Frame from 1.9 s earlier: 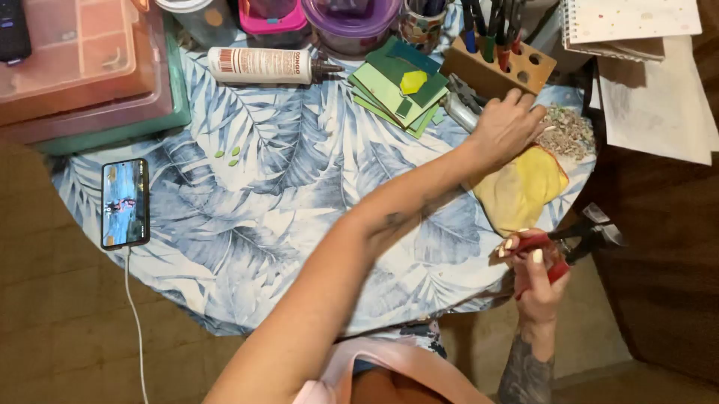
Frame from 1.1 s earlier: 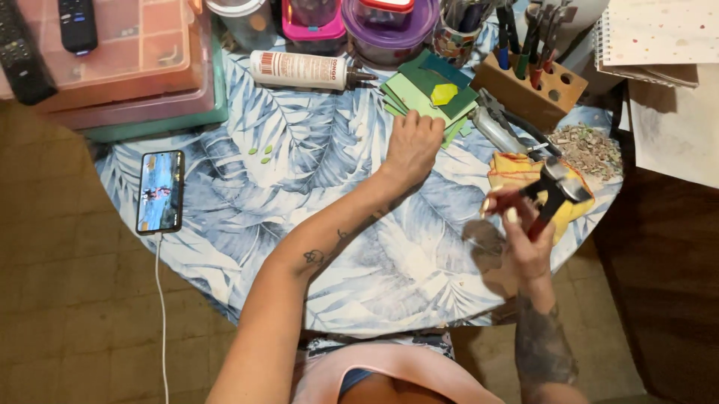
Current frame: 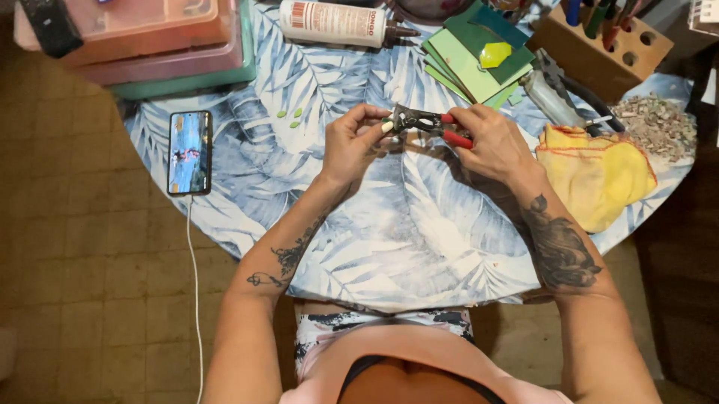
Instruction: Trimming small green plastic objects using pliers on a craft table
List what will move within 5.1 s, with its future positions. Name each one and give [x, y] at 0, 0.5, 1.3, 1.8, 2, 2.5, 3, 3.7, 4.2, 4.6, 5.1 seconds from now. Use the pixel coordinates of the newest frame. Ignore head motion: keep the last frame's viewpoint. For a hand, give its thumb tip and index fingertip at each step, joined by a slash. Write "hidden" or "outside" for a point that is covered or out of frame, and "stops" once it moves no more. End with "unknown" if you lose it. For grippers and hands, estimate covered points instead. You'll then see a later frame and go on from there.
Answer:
red-handled nipper pliers: [431, 123] [430, 125] [423, 133] [430, 124] [433, 119] [437, 119] [437, 119] [435, 122] [444, 114] [438, 122] [429, 133]
small dark green piece: [395, 121] [392, 122] [384, 134] [386, 136] [387, 136] [389, 138] [374, 123] [392, 125] stops
left hand: [385, 123]/[384, 110] [387, 126]/[387, 114] [378, 122]/[394, 116] [373, 121]/[392, 110] [374, 149]/[379, 119] [392, 150]/[398, 129] [387, 134]/[379, 109] [381, 127]/[388, 119] [389, 146]/[392, 136] [383, 123]/[385, 111] [382, 118]/[384, 108]

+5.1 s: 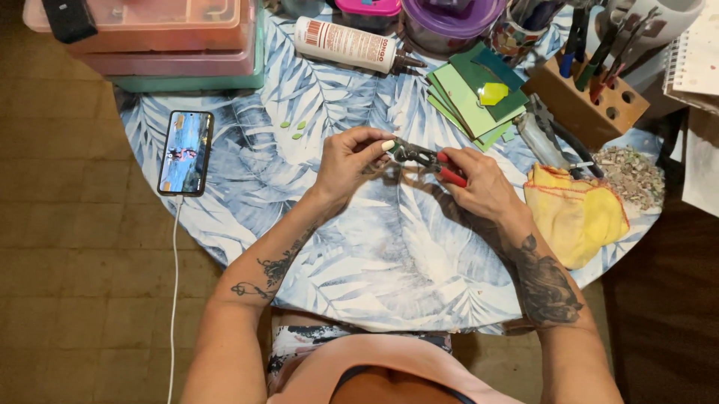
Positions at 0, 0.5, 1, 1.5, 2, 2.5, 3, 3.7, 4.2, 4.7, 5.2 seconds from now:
small dark green piece: [395, 147] [395, 150] [390, 153] [390, 153] [392, 156] [392, 158] [394, 157] [393, 159] [392, 160] stops
left hand: [388, 141]/[390, 132] [387, 145]/[390, 137] [385, 151]/[385, 161] [386, 150]/[384, 161] [387, 152]/[386, 163] [387, 154]/[386, 164] [389, 154]/[387, 163] [389, 154]/[386, 166] [388, 156]/[384, 165] stops
right hand: [443, 183]/[441, 152] [443, 185]/[438, 158] [439, 190]/[435, 158] [440, 189]/[436, 158] [441, 187]/[442, 168] [444, 191]/[439, 157] [442, 190]/[436, 162] [440, 183]/[442, 169] [442, 191]/[438, 160] stops

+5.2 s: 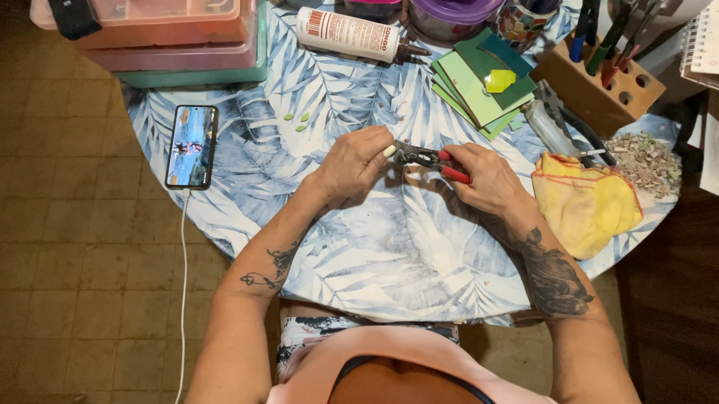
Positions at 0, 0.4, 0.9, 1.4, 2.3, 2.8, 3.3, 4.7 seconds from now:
left hand: [391, 149]/[386, 156] [389, 143]/[388, 153] [389, 142]/[389, 153] [387, 142]/[388, 155] [379, 137]/[380, 148] [384, 139]/[376, 152] stops

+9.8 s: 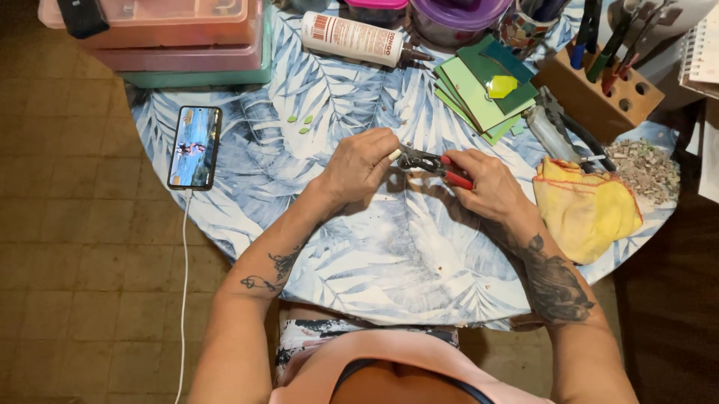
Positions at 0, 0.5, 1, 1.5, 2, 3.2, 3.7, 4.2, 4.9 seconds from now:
red-handled nipper pliers: [436, 164] [437, 162] [436, 162] [444, 151] [469, 133] [468, 130] [466, 131] [465, 128] [474, 126]
small dark green piece: [400, 156] [402, 153] [400, 153] [399, 148] hidden [394, 136] hidden hidden hidden
left hand: [397, 153]/[393, 160] [397, 149]/[395, 158] [395, 147]/[394, 159] [392, 143]/[399, 152] [405, 161]/[411, 153] [394, 147]/[398, 123] [393, 144]/[397, 126] [295, 110]/[296, 111] [367, 142]/[359, 127]
right hand: [452, 186]/[444, 156] [454, 182]/[446, 154] [451, 179]/[446, 157] [456, 172]/[453, 148] [470, 160]/[470, 135] [466, 159]/[461, 135] [466, 160]/[461, 134] [462, 150]/[460, 139] [476, 159]/[472, 135]

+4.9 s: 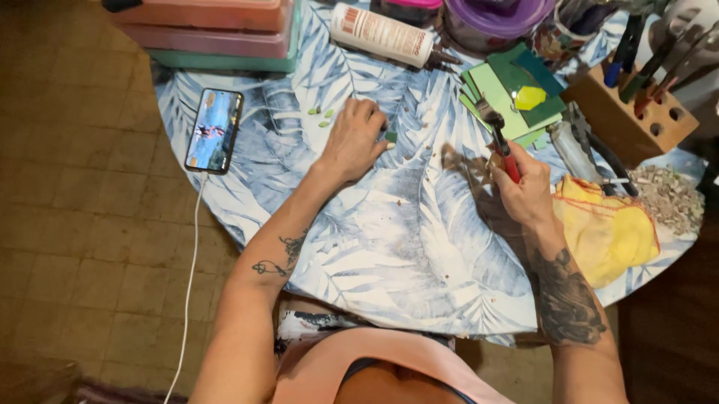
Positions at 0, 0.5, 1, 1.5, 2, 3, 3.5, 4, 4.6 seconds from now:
red-handled nipper pliers: [498, 137] [491, 141] [466, 157] [465, 156] [464, 157] [467, 154] [466, 155] [461, 157] [468, 156]
small dark green square piece: [390, 137] [392, 137] [419, 139] [421, 146] [417, 134] [422, 140] stops
left hand: [386, 143]/[381, 127] [388, 142]/[391, 135] [415, 142]/[418, 120] [413, 141]/[421, 130] [411, 136]/[412, 126] [419, 145]/[423, 123] [419, 145]/[425, 123] [413, 142]/[422, 133] [415, 143]/[420, 133]
right hand: [496, 171]/[494, 147] [491, 174]/[492, 145] [474, 177]/[476, 154] [474, 180]/[478, 151] [474, 180]/[478, 153] [475, 177]/[479, 150] [475, 179]/[479, 152] stops

